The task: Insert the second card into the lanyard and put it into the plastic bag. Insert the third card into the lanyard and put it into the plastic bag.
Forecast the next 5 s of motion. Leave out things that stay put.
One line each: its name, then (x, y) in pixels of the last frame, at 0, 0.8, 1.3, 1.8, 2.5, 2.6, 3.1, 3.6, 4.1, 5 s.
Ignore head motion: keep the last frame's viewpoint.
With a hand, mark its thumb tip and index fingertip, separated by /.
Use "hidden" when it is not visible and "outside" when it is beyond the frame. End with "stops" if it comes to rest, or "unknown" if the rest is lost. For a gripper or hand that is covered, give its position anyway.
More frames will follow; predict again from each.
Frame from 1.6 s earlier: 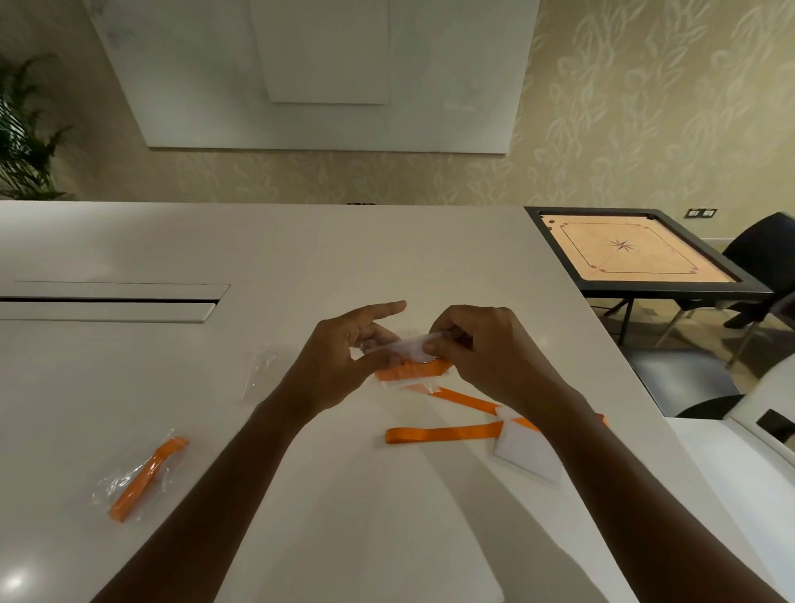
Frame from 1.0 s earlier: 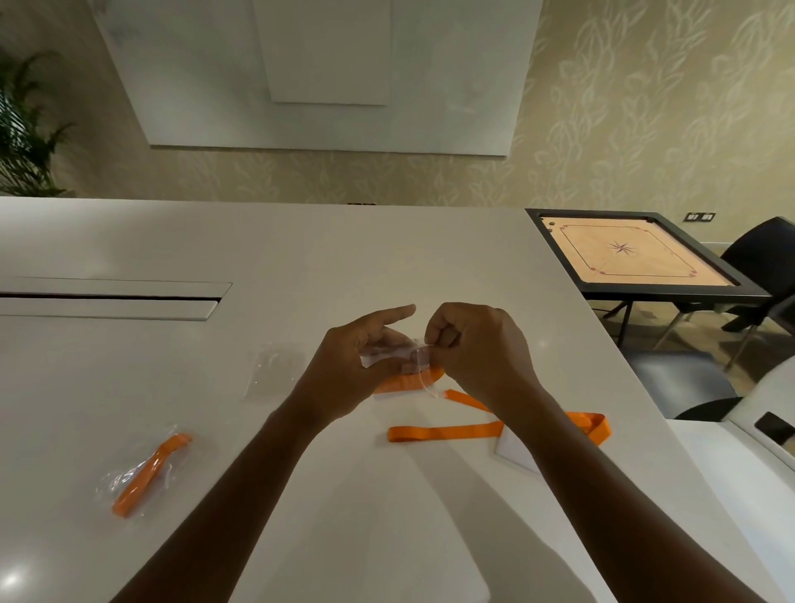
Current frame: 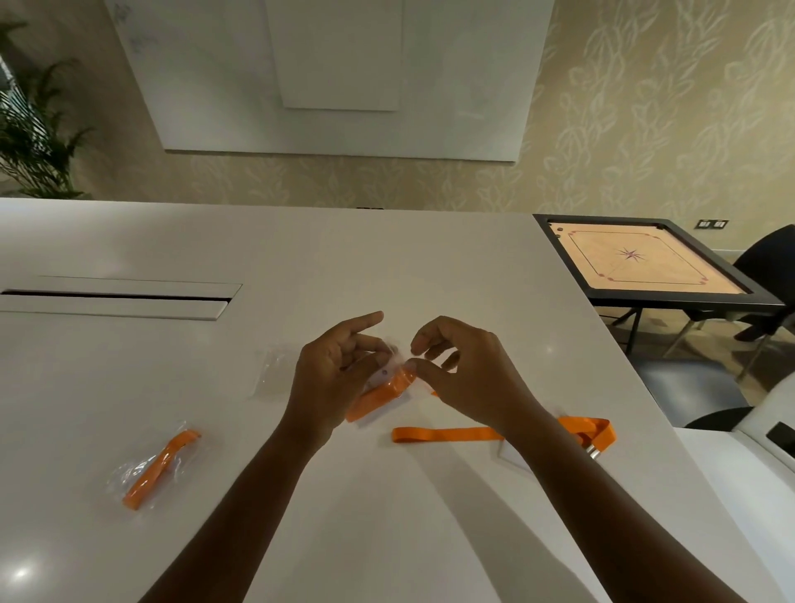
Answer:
clear plastic bag with card and orange lanyard: (383, 390) (369, 399) (318, 424) (235, 456) (199, 459) stops
white card with orange lanyard: (512, 450) (512, 450) (512, 450) (512, 450) (512, 450) (512, 450) (512, 450) (512, 450) (541, 447) (506, 411)
left hand: (382, 349)/(376, 314) (349, 362)/(342, 330) (304, 379)/(296, 353) (229, 411)/(227, 389) (175, 420)/(177, 403) (175, 420)/(176, 403) (276, 404)/(268, 376) (449, 420)/(446, 388) (529, 453)/(508, 421) (485, 392)/(480, 387)
right hand: (410, 362)/(417, 351) (419, 367)/(416, 376) (345, 402)/(352, 391) (265, 437)/(269, 431) (228, 438)/(240, 422) (231, 438)/(239, 424) (298, 413)/(301, 395) (466, 415)/(469, 390) (533, 465)/(535, 423) (500, 416)/(505, 414)

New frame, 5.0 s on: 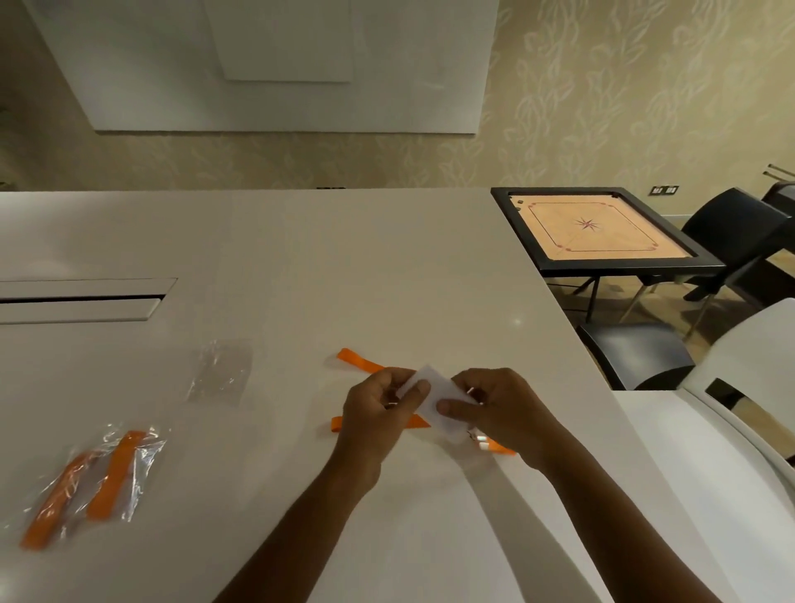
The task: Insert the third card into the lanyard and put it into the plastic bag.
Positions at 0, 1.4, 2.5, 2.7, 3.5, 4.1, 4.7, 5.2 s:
white card with orange lanyard: (439, 400) (334, 336) (318, 335) (317, 331) (338, 354) (308, 334) (317, 329) (338, 360)
left hand: (422, 380)/(418, 375) (300, 339)/(296, 326) (293, 328)/(282, 291) (293, 326)/(275, 286) (306, 358)/(323, 321) (285, 337)/(252, 299) (297, 340)/(287, 295) (295, 367)/(320, 329)
right hand: (439, 404)/(445, 401) (329, 370)/(308, 369) (325, 360)/(321, 392) (335, 357)/(321, 389) (345, 341)/(322, 371) (335, 352)/(315, 378) (351, 339)/(309, 383) (341, 339)/(318, 380)

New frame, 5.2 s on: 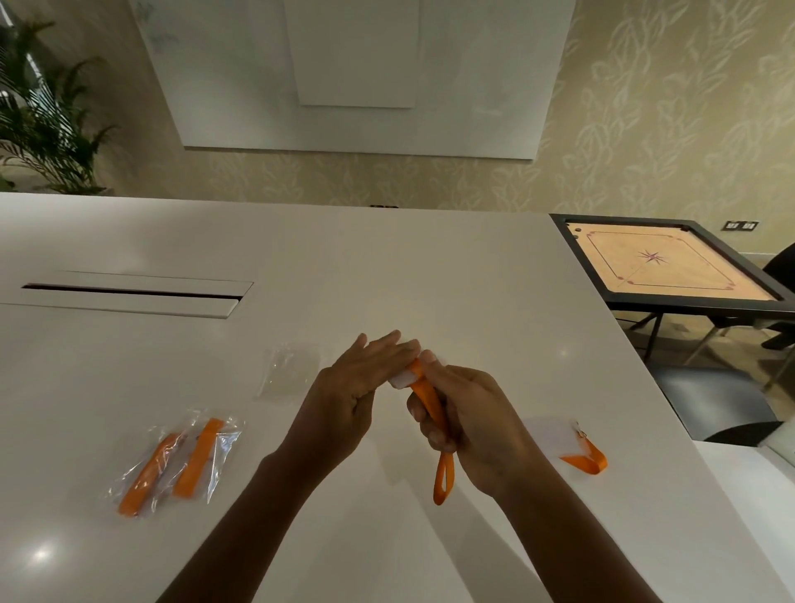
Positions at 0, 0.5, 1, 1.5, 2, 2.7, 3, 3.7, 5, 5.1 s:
white card with orange lanyard: (412, 373) (387, 350) (374, 339) (399, 364) (399, 383) (391, 365) (396, 367) (396, 366) (416, 362) (419, 364)
clear plastic bag: (289, 370) (289, 370) (289, 370) (289, 370) (289, 370) (289, 370) (281, 354) (284, 338) (354, 354) (361, 356)
left hand: (376, 376)/(405, 342) (365, 347)/(348, 314) (363, 343)/(349, 301) (376, 373)/(385, 336) (366, 384)/(386, 347) (296, 362)/(288, 354) (306, 367)/(274, 363) (302, 353)/(283, 336) (354, 355)/(352, 331) (357, 357)/(356, 333)
right hand: (428, 353)/(401, 390) (414, 366)/(399, 400) (404, 377)/(391, 390) (408, 368)/(388, 383) (413, 360)/(384, 390) (413, 374)/(395, 396) (418, 376)/(399, 397) (417, 378)/(402, 393) (455, 369)/(445, 392) (456, 370)/(448, 394)

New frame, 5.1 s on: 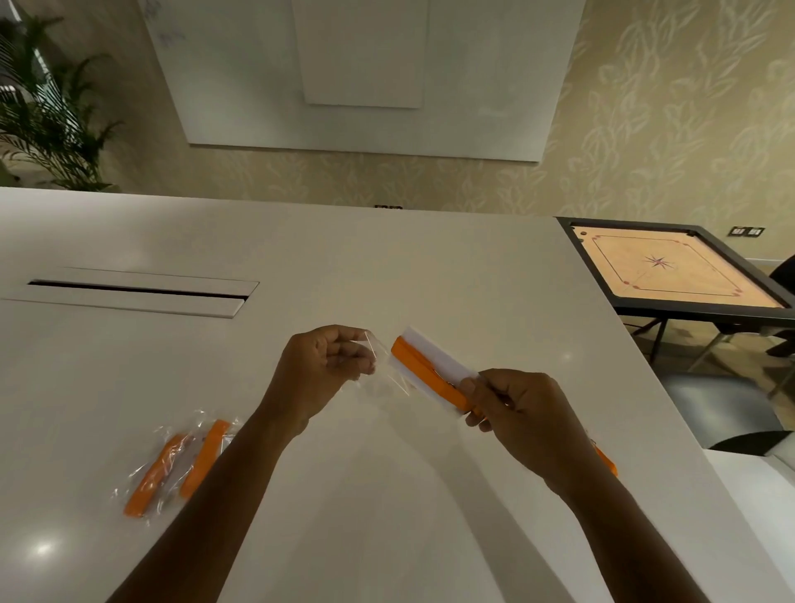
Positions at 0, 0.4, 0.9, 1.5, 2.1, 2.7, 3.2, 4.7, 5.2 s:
white card with orange lanyard: (431, 370) (436, 385) (428, 399) (411, 409) (402, 417) (386, 415) (389, 412) (264, 449) (249, 459)
clear plastic bag: (381, 367) (390, 377) (411, 405) (407, 422) (399, 425) (383, 422) (387, 419) (266, 454) (251, 464)
left hand: (367, 362)/(366, 337) (375, 370)/(379, 349) (394, 396)/(401, 366) (414, 401)/(422, 373) (414, 401)/(416, 371) (384, 385)/(374, 350) (376, 383)/(371, 355) (269, 437)/(240, 399) (245, 450)/(219, 411)
right hand: (469, 377)/(461, 401) (476, 386)/(479, 411) (467, 393)/(494, 419) (436, 396)/(464, 427) (435, 404)/(442, 407) (415, 417)/(427, 383) (430, 395)/(435, 395) (303, 435)/(294, 428) (278, 448)/(276, 434)

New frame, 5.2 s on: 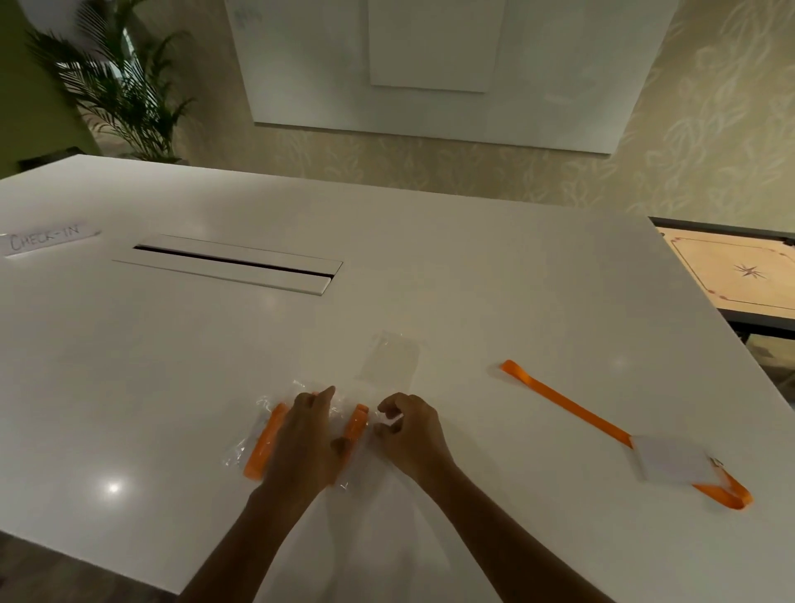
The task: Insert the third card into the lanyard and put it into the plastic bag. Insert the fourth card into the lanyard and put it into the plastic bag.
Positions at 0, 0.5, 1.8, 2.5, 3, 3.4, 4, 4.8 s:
white card with orange lanyard: (674, 459) (674, 459) (613, 453) (580, 396) (526, 349) (502, 326) (523, 355) (506, 337)
left hand: (357, 426)/(329, 386) (423, 427)/(403, 380) (671, 478)/(651, 434) (636, 413)/(641, 401) (579, 361)/(575, 354) (555, 340)/(544, 324) (550, 362)/(566, 344) (550, 331)/(527, 301)
right hand: (382, 428)/(380, 414) (439, 422)/(441, 395) (677, 487)/(673, 431) (662, 414)/(666, 412) (602, 394)/(588, 391) (577, 400)/(553, 390) (596, 395)/(572, 382) (595, 374)/(564, 386)

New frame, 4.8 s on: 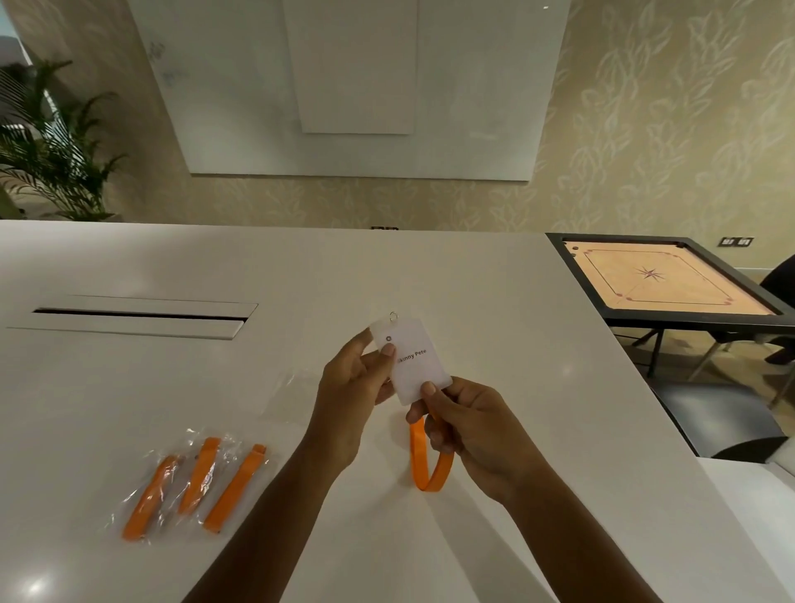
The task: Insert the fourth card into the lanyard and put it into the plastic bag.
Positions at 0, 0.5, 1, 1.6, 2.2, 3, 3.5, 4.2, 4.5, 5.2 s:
white card with orange lanyard: (411, 358) (406, 353) (425, 385) (394, 371) (384, 347) (420, 388) (399, 366) (401, 366) (417, 381) (411, 397)
left hand: (391, 349)/(379, 324) (398, 355)/(391, 319) (398, 387)/(419, 355) (374, 362)/(356, 331) (377, 352)/(344, 311) (391, 391)/(417, 360) (366, 361)/(368, 340) (385, 373)/(372, 329) (391, 395)/(394, 347) (376, 403)/(398, 365)
right hand: (428, 384)/(410, 398) (443, 376)/(407, 410) (454, 367)/(406, 403) (428, 380)/(402, 404) (429, 380)/(398, 411) (440, 363)/(402, 401) (426, 377)/(418, 416) (427, 396)/(407, 410) (431, 387)/(405, 403) (428, 384)/(395, 407)

